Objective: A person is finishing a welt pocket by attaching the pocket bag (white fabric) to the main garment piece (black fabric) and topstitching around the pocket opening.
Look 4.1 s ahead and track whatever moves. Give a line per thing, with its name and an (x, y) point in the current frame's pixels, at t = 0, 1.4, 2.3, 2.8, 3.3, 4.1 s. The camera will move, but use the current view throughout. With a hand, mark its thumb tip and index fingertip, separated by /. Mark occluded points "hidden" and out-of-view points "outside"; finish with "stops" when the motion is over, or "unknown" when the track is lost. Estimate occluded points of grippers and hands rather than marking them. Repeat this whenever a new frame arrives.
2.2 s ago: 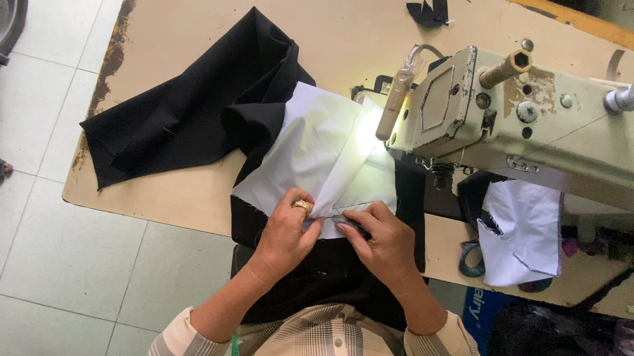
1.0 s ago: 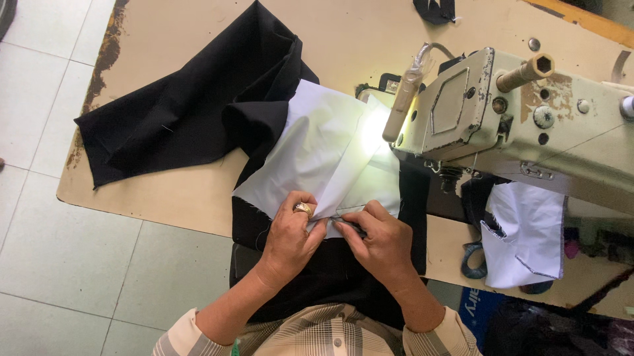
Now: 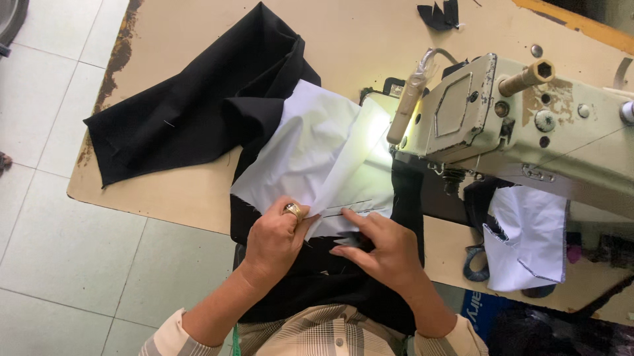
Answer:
dark thread snips: (353, 240) (333, 225) (334, 250) (358, 236) (348, 222) (341, 214)
left hand: (315, 214)/(307, 215) (309, 218)/(309, 222) (304, 220)/(299, 228) (314, 199)/(311, 199) (312, 204)/(311, 204) (312, 208)/(312, 209)
right hand: (333, 248)/(344, 212) (327, 225)/(328, 216) (323, 237)/(321, 216) (349, 229)/(349, 209) (340, 225)/(343, 206) (330, 210)/(335, 207)

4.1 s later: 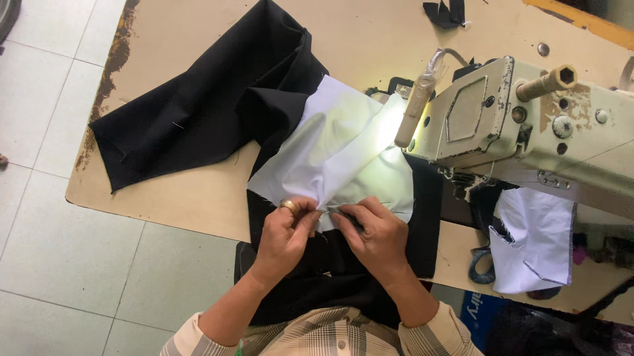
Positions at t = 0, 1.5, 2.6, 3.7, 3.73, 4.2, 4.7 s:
dark thread snips: (347, 217) (340, 219) (342, 217) (331, 217) (331, 217) (344, 213) (343, 215)
left hand: (317, 210)/(317, 212) (316, 207)/(312, 218) (314, 206)/(310, 218) (310, 209)/(308, 216) (310, 209)/(308, 217) (308, 216)/(297, 217) (305, 210)/(300, 214)
right hand: (336, 213)/(340, 209) (329, 217)/(334, 210) (332, 210)/(334, 206) (323, 214)/(325, 209) (322, 213)/(324, 209) (334, 211)/(338, 202) (331, 213)/(335, 204)

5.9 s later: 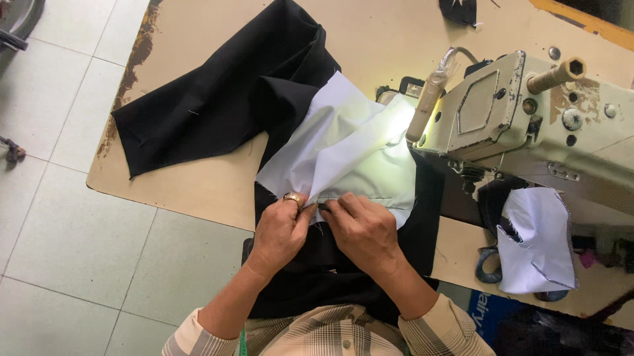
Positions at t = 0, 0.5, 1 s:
dark thread snips: (329, 209) (362, 211) (466, 227)
left hand: (314, 206)/(309, 215) (276, 180)/(280, 179) (318, 208)/(316, 205)
right hand: (327, 206)/(328, 207) (349, 210)/(353, 198) (458, 222)/(474, 217)

